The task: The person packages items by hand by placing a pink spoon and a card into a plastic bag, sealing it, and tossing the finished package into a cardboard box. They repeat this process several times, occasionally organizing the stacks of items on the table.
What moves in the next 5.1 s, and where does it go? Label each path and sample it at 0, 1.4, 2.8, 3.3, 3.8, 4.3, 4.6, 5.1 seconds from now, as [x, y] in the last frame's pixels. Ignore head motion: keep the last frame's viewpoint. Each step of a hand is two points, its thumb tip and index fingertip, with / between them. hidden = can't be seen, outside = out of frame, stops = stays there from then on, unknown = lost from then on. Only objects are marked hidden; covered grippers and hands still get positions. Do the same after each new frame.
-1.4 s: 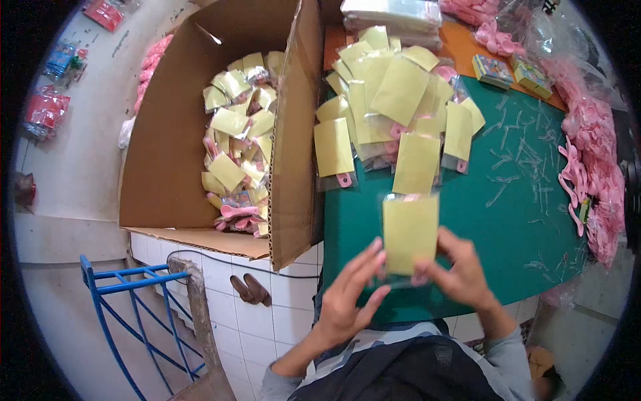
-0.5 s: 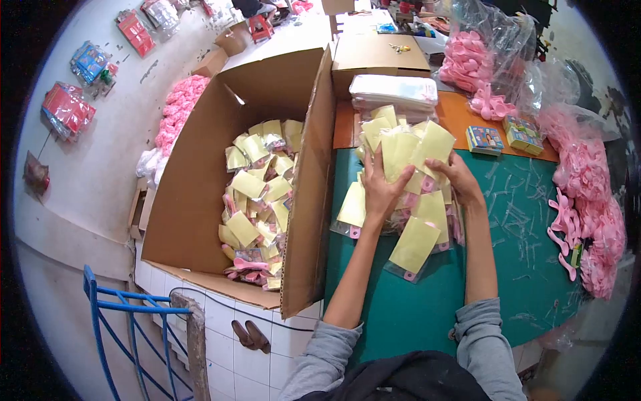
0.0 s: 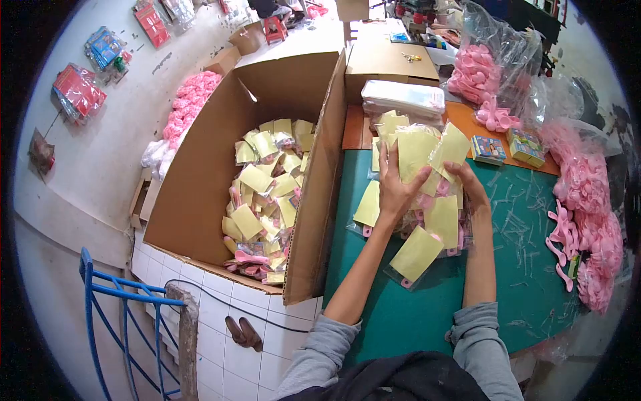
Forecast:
bagged spoon with yellow card: [415, 257] [415, 257] [415, 257] [415, 257] [415, 257] [415, 257] [405, 261] [235, 109]
large bunch of yellow packages: [426, 168] [270, 25] hidden hidden hidden hidden hidden hidden
small bunch of yellow packages: [389, 128] [389, 128] [415, 155] [403, 148] [413, 137] [225, 57] [240, 163] hidden
bagged spoon with yellow card: [367, 209] hidden [409, 217] hidden hidden hidden hidden hidden
left hand: [430, 170]/[397, 136] outside [408, 152]/[370, 131] [396, 147]/[389, 132] [411, 124]/[391, 107] [210, 8]/[202, 9] [181, 252]/[151, 226] [362, 335]/[357, 311]
right hand: [447, 162]/[439, 151] outside [423, 224]/[431, 193] [406, 151]/[421, 139] [414, 131]/[405, 127] [239, 49]/[253, 24] [410, 250]/[382, 224] [230, 166]/[250, 115]

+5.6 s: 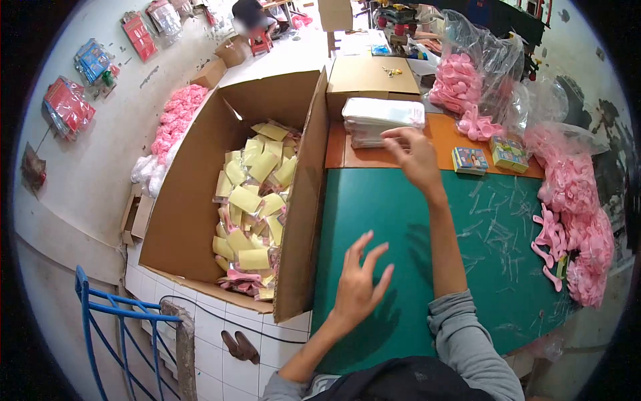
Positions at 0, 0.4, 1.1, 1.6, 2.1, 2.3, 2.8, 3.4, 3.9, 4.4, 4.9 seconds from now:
bundle of clear plastic bags: hidden [390, 106] [396, 106] [399, 104] [405, 147] [381, 228] [396, 310] stops
bundle of clear plastic bags: hidden hidden hidden hidden [383, 113] [383, 113] [383, 113] [377, 110] [375, 106] [374, 106] [365, 106]
left hand: [388, 267]/[383, 244] [410, 140]/[401, 122] [409, 117]/[405, 101] [396, 101]/[389, 87] [419, 171]/[416, 153] [418, 259]/[426, 239] [376, 288]/[377, 275] [345, 164]/[345, 161] stops
right hand: [389, 140]/[388, 136] [431, 128]/[429, 122] [426, 129]/[413, 110] [425, 126]/[419, 115] [420, 141]/[409, 151] [417, 222]/[407, 226] [431, 310]/[436, 301] [375, 124]/[377, 111] [375, 107]/[383, 106] [379, 105]/[386, 102] [376, 112]/[368, 106]

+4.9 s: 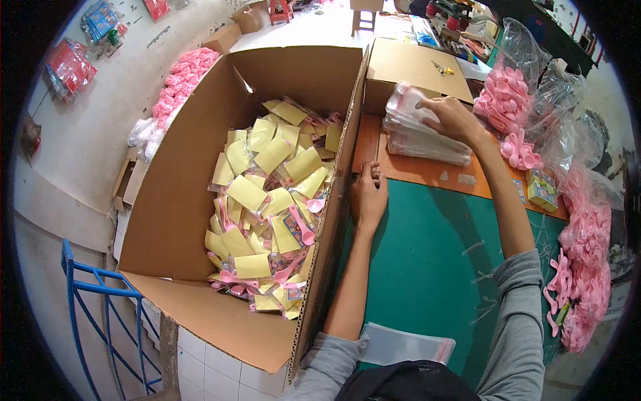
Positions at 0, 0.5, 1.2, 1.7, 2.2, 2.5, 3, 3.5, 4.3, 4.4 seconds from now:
bundle of clear plastic bags: [416, 106] [419, 98] [419, 97] [463, 102] [509, 273] [423, 359] [408, 353] stops
bundle of clear plastic bags: hidden hidden hidden hidden [440, 126] [440, 126] [440, 126] [440, 126] [433, 116] [434, 116]
left hand: [381, 173]/[377, 165] [382, 173]/[378, 168] [381, 173]/[376, 164] [397, 159]/[392, 147] [506, 292]/[506, 262] [424, 373]/[439, 369] [397, 376]/[430, 343] [445, 277]/[447, 238] [389, 205]/[384, 196] [390, 205]/[385, 195]
right hand: [428, 117]/[419, 107] [430, 113]/[428, 98] [432, 109]/[423, 102] [481, 100]/[475, 91] [532, 296]/[586, 248] [455, 381]/[450, 369] [420, 390]/[433, 346] [476, 254]/[479, 224] [464, 131]/[462, 126] [464, 132]/[462, 128]

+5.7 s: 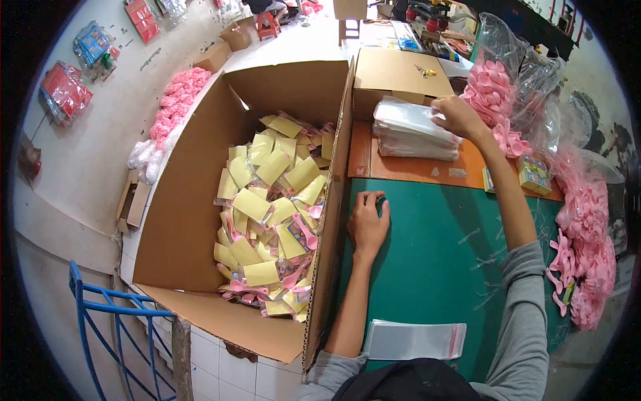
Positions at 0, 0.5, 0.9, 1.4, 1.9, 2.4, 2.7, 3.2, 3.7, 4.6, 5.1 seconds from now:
bundle of clear plastic bags: [415, 117] [408, 119] [408, 120] [406, 117] [411, 117] [409, 113] [409, 114] [408, 108] [455, 106] [447, 365] [422, 350]
right hand: [433, 119]/[435, 115] [398, 115]/[375, 112] [403, 117]/[379, 112] [404, 112]/[390, 104] [396, 109]/[395, 102] [389, 114]/[392, 99] [392, 106]/[388, 101] [405, 109]/[392, 88] [455, 92]/[457, 52] [468, 362]/[447, 335] [451, 348]/[463, 328]

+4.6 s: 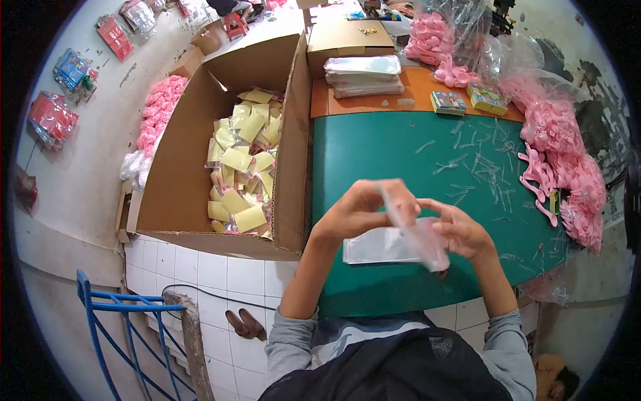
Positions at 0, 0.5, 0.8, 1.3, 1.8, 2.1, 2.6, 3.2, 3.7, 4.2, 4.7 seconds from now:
bundle of clear plastic bags: [413, 227] [398, 241] [400, 243] [394, 243] stops
bunch of pink spoons: [538, 176] [538, 176] [538, 176] [536, 174] [506, 165] [486, 169] [485, 161] stops
pink plastic spoon: hidden hidden hidden hidden hidden hidden [527, 209] [516, 193] [463, 198] [454, 124] [440, 117]
single clear plastic bag: hidden hidden hidden hidden hidden hidden hidden [401, 236] [401, 223] [403, 145] [394, 136]
left hand: [401, 225]/[404, 218] [382, 254]/[386, 209] [383, 267]/[399, 214] [362, 302]/[339, 268] [355, 295]/[335, 271] [352, 294]/[337, 271] [366, 247]/[364, 229] [413, 225]/[413, 215] [411, 209]/[409, 203] [413, 138]/[405, 124] [407, 130]/[402, 116]
right hand: [435, 222]/[411, 209] [427, 238]/[430, 210] [421, 269]/[411, 218] [533, 158]/[540, 155] [499, 156]/[509, 153] [491, 156]/[491, 147] [531, 157]/[530, 150] [507, 182]/[506, 181] [481, 187]/[485, 174] [482, 108]/[489, 96] [464, 103]/[472, 91]

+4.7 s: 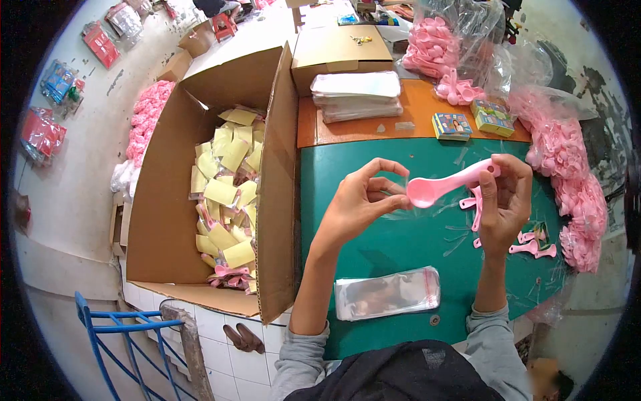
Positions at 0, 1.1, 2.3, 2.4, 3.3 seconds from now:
pink plastic spoon: [451, 182] [386, 206] [362, 206] [369, 213] [389, 201]
single clear plastic bag: [393, 204] [394, 200] [378, 201] [384, 206] [395, 196]
colorful printed card: [452, 123] [452, 123] [421, 177] [417, 188] [401, 192]
left hand: [409, 198]/[404, 175] [398, 173]/[407, 182] [381, 176]/[385, 177] [389, 185]/[392, 182] [375, 194]/[376, 168]
right hand: [483, 173]/[495, 156] [433, 229]/[409, 189] [440, 173]/[436, 158] [430, 189]/[428, 178] [416, 189]/[416, 183]

